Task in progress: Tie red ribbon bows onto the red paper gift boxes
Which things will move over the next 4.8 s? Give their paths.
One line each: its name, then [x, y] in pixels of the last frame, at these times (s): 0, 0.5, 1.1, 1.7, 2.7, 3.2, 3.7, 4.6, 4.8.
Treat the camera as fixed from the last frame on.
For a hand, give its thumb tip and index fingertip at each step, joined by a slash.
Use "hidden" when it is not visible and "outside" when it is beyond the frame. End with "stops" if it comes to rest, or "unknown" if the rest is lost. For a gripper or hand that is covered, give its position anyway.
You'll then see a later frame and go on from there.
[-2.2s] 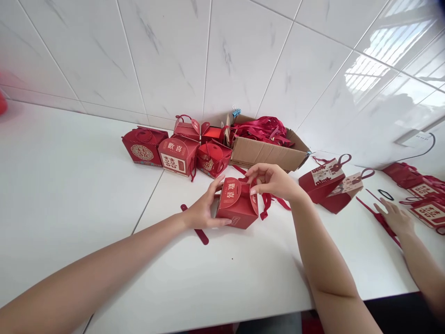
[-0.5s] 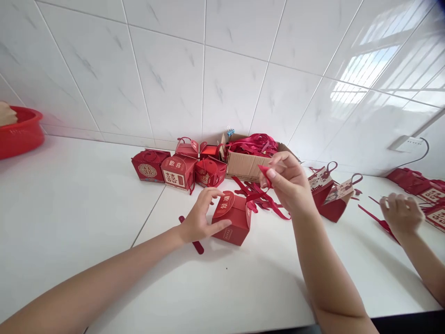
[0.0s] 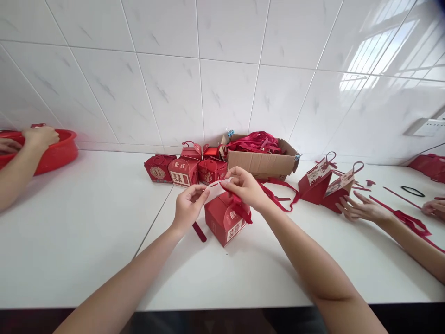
red paper gift box: [225, 217] [228, 220] [229, 222] [229, 220] [222, 214] [219, 214] [216, 219] [215, 231] [215, 231]
red satin ribbon: [237, 201] [232, 204] [228, 203] [227, 199] [219, 197] [216, 197] [219, 195] [218, 205] [218, 206]
left hand: [212, 189]/[208, 190] [212, 196]/[208, 194] [208, 185]/[216, 196] [206, 138]/[207, 149] [165, 101]/[173, 118] [160, 104]/[173, 119] [175, 102]/[178, 112] [210, 109]/[208, 114] [212, 109]/[208, 114]
right hand: [220, 180]/[228, 180] [218, 188]/[226, 187] [217, 189]/[223, 184] [248, 227]/[257, 209] [259, 204]/[255, 201] [257, 198]/[247, 196] [256, 152]/[256, 150] [253, 124]/[252, 133] [253, 120]/[251, 132]

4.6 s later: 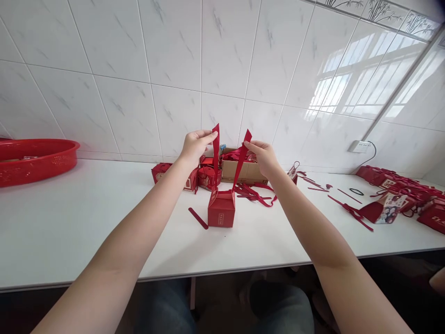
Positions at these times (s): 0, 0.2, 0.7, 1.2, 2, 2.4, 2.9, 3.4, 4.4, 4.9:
red satin ribbon: [222, 192] [223, 192] [225, 193] [227, 195] [229, 169] [232, 169] [236, 169] [234, 167] [232, 193] [229, 196]
left hand: [220, 134]/[217, 136] [222, 134]/[218, 136] [225, 134]/[221, 136] [231, 137]/[228, 139] [238, 138]/[235, 137] [240, 140]/[236, 138] [236, 156]/[234, 157] [231, 153]/[232, 157] [199, 182]/[189, 188] [221, 195]/[221, 188]
right hand: [244, 142]/[243, 147] [244, 140]/[243, 146] [243, 141]/[243, 147] [243, 139]/[243, 144] [234, 142]/[233, 148] [232, 143]/[235, 152] [235, 145]/[233, 147] [236, 153]/[246, 159] [282, 194]/[282, 204] [241, 201]/[244, 183]

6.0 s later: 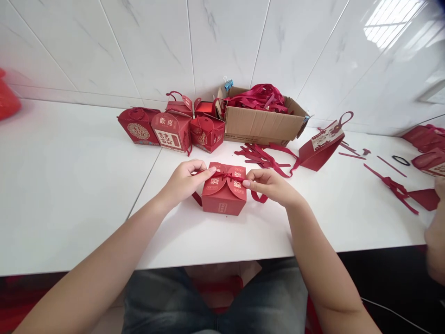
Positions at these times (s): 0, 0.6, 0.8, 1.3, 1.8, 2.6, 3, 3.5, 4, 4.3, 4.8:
red paper gift box: [225, 190] [227, 193] [227, 192] [239, 200] [249, 208] [248, 207] [249, 208] [244, 205] [239, 205] stops
red satin ribbon: [227, 175] [230, 181] [232, 181] [244, 181] [252, 181] [246, 182] [242, 179] stops
left hand: [218, 168]/[204, 181] [218, 173]/[202, 183] [218, 173]/[200, 182] [225, 178]/[213, 179] [260, 162]/[249, 164] [224, 179]/[208, 191] [242, 170]/[236, 172] [237, 171]/[230, 174] [234, 177]/[232, 176] [238, 181]/[234, 180] [233, 176]/[233, 178]
right hand: [243, 184]/[252, 190] [251, 189]/[259, 193] [253, 184]/[257, 197] [255, 181]/[245, 179] [255, 176]/[251, 167] [250, 181]/[245, 185] [239, 185]/[236, 191] [237, 176]/[240, 173] [239, 177]/[237, 175] [241, 177]/[236, 177] [242, 180]/[240, 183]

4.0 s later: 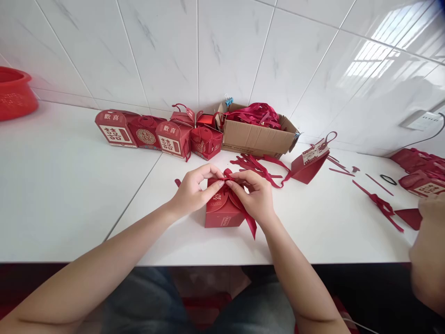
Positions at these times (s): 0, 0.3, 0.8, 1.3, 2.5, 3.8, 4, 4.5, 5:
red satin ribbon: [229, 185] [229, 184] [229, 184] [227, 183] [225, 189] [222, 193] [221, 192] [222, 191] [219, 194]
left hand: [225, 182]/[223, 181] [228, 186]/[224, 184] [224, 181]/[224, 183] [228, 187]/[223, 185] [221, 188]/[219, 190] [219, 182]/[219, 179] [217, 180]/[220, 179] [218, 186]/[223, 183] [212, 185]/[221, 182]
right hand: [229, 182]/[227, 180] [231, 182]/[227, 182] [231, 185]/[231, 188] [229, 181]/[224, 191] [243, 177]/[235, 171] [243, 184]/[223, 187] [243, 184]/[225, 186] [237, 189]/[223, 184] [241, 191]/[221, 200]

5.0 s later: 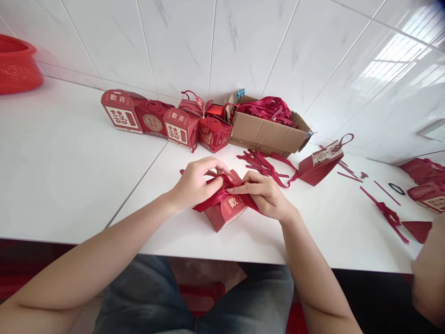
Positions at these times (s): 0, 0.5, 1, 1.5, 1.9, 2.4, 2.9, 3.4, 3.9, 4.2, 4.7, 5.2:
left hand: [221, 178]/[230, 176] [225, 177]/[229, 180] [218, 173]/[223, 178] [222, 175]/[230, 177] [220, 175]/[230, 175] [218, 174]/[227, 175] [225, 178]/[230, 177] [230, 185]/[231, 184] [230, 182]/[227, 189] [228, 181]/[225, 186] [228, 181]/[215, 186] [226, 178]/[216, 183]
right hand: [251, 188]/[229, 195] [245, 188]/[232, 183] [249, 194]/[228, 190] [250, 196]/[227, 183] [245, 199]/[225, 196] [243, 202]/[225, 200] [249, 191]/[237, 175] [253, 183]/[244, 171] [252, 188]/[244, 172] [255, 186]/[246, 169] [255, 176]/[248, 170] [250, 182]/[248, 174]

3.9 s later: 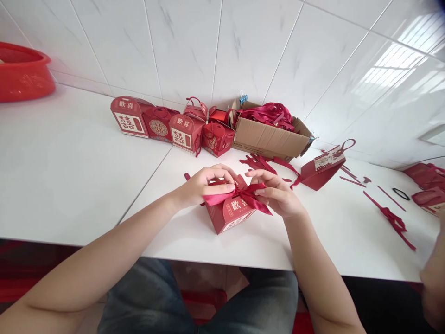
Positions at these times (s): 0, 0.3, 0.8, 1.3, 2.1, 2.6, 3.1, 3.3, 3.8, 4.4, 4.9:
red satin ribbon: [239, 192] [237, 192] [233, 194] [232, 193] [226, 193] [226, 193] [229, 192] [231, 191] [232, 191] [235, 188] [230, 188]
left hand: [235, 185]/[232, 193] [233, 185]/[230, 190] [233, 184]/[220, 189] [232, 181]/[221, 187] [231, 180]/[220, 188] [227, 180]/[218, 186] [230, 180]/[219, 187] [231, 181]/[222, 184] [206, 164]/[214, 151] [215, 184]/[206, 181] [214, 152]/[210, 161]
right hand: [257, 192]/[249, 176] [259, 190]/[250, 173] [259, 180]/[252, 174] [254, 186]/[252, 178] [245, 196]/[230, 193] [247, 197]/[231, 195] [248, 192]/[236, 189] [259, 177]/[248, 175] [265, 167]/[253, 164] [262, 193]/[266, 196] [254, 220]/[243, 169]

